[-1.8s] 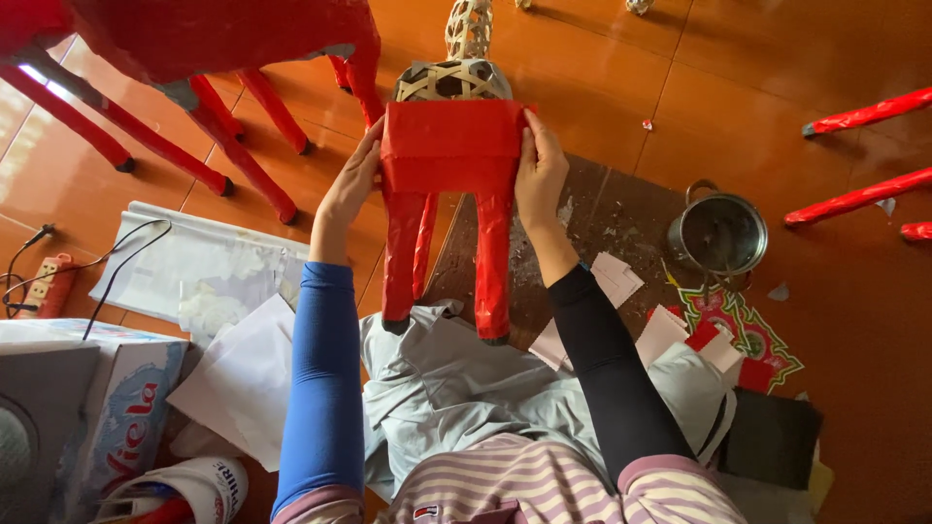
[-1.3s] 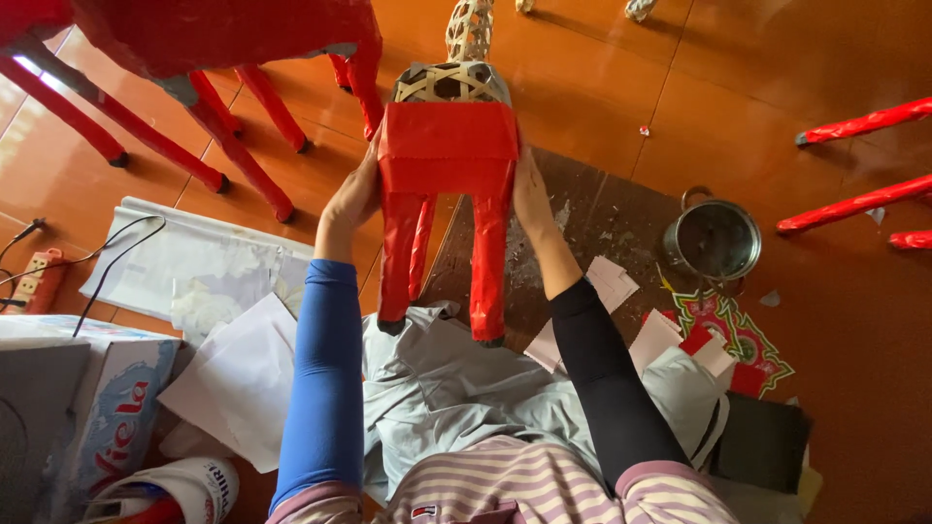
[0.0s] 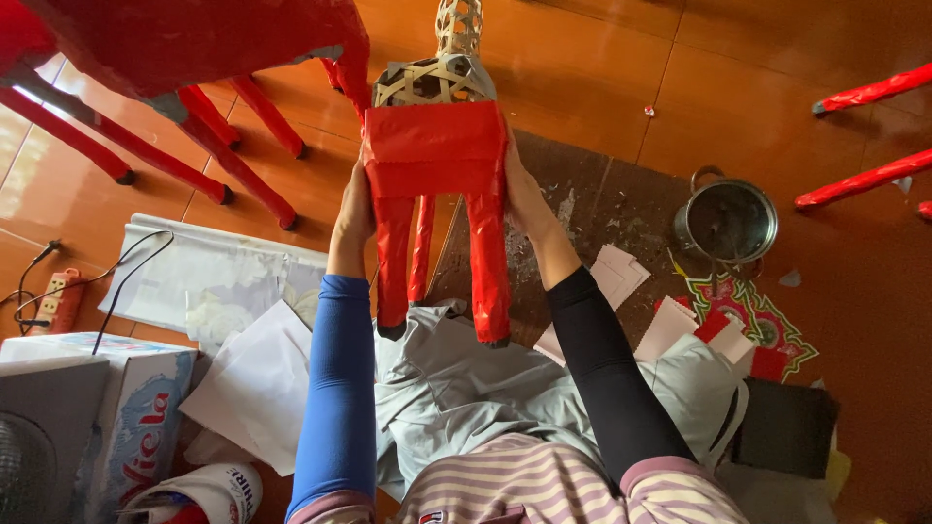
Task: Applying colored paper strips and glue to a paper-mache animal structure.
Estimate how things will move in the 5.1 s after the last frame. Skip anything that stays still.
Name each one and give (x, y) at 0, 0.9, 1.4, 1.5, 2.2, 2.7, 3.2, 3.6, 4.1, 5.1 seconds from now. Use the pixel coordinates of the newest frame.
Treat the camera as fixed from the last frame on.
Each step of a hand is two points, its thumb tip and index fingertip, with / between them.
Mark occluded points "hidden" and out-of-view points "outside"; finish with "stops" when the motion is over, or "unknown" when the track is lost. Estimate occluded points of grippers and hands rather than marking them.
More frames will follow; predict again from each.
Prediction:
red paper-mache animal with woven bamboo frame: (435, 153) (434, 151) (436, 149) (432, 144) (436, 225) stops
thin glue brush: hidden hidden hidden hidden (693, 249) (677, 255) (662, 256) (545, 282) (547, 337) (540, 279)
red paper strip with pale back: hidden hidden hidden hidden hidden (557, 301) (546, 299) (532, 296) (523, 299) (532, 304)
left hand: (360, 157)/(389, 150) (359, 155)/(388, 147) (360, 155)/(390, 146) (352, 156)/(385, 146) (528, 349)/(522, 341) (541, 331)/(532, 326) (527, 325)/(521, 323) (527, 323)/(517, 323) (522, 331)/(524, 325) (526, 337)/(535, 336)
right hand: (514, 142)/(493, 123) (515, 140)/(504, 112) (515, 133)/(501, 119) (525, 151)/(510, 138) (670, 270)/(681, 264) (671, 295)/(677, 281) (675, 296)/(661, 293) (578, 313)/(567, 301) (575, 367)/(565, 355) (557, 315)/(552, 294)

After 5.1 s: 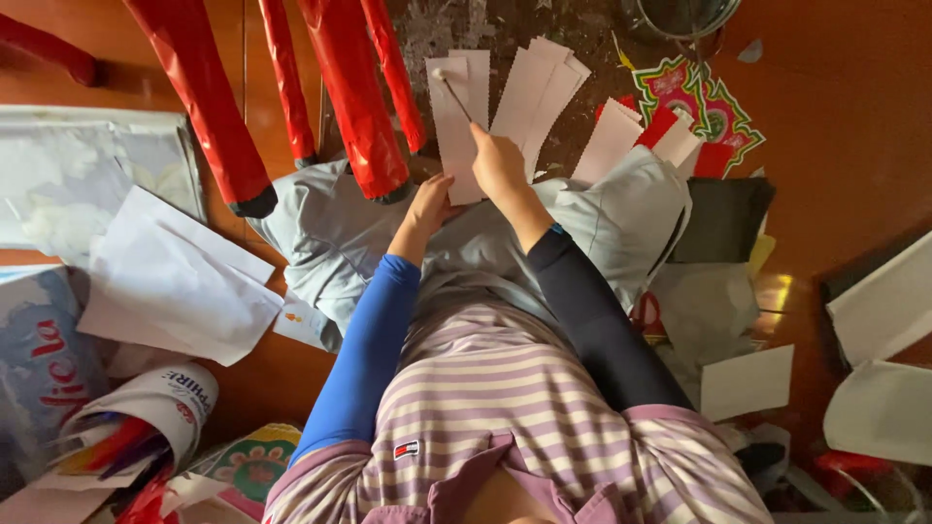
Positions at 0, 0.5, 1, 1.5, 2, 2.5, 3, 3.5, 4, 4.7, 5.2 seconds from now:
red paper-mache animal with woven bamboo frame: (269, 51) (269, 51) (269, 51) (269, 51) (269, 51) (269, 51) outside outside outside outside outside
thin glue brush: (457, 100) (484, 101) (565, 45) hidden hidden hidden hidden hidden hidden outside outside
red paper strip with pale back: (453, 128) (455, 135) (457, 130) (513, 181) outside outside outside outside outside hidden hidden
left hand: (451, 176)/(463, 169) (448, 203)/(456, 189) (458, 197)/(457, 188) (492, 171)/(500, 162) outside outside outside outside outside (318, 117)/(254, 18) outside
right hand: (485, 150)/(475, 119) (507, 150)/(494, 121) (553, 91)/(560, 63) (554, 144)/(547, 103) outside outside outside outside outside (450, 125)/(426, 29) (489, 91)/(494, 42)

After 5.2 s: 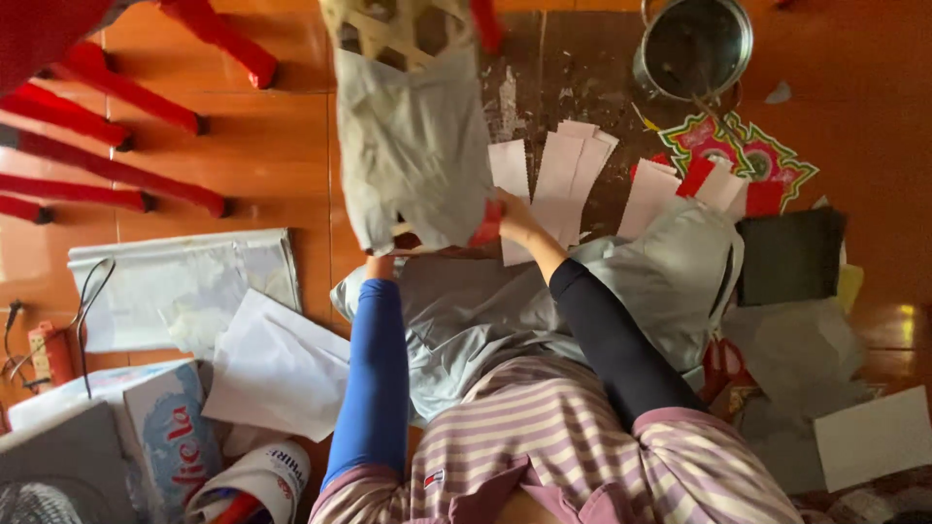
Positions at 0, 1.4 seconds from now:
red paper-mache animal with woven bamboo frame: (412, 131) (359, 160)
red paper strip with pale back: (510, 175) (490, 217)
left hand: (409, 174)/(396, 138) (491, 267)/(497, 264)
right hand: (474, 224)/(475, 187) (566, 199)/(564, 186)

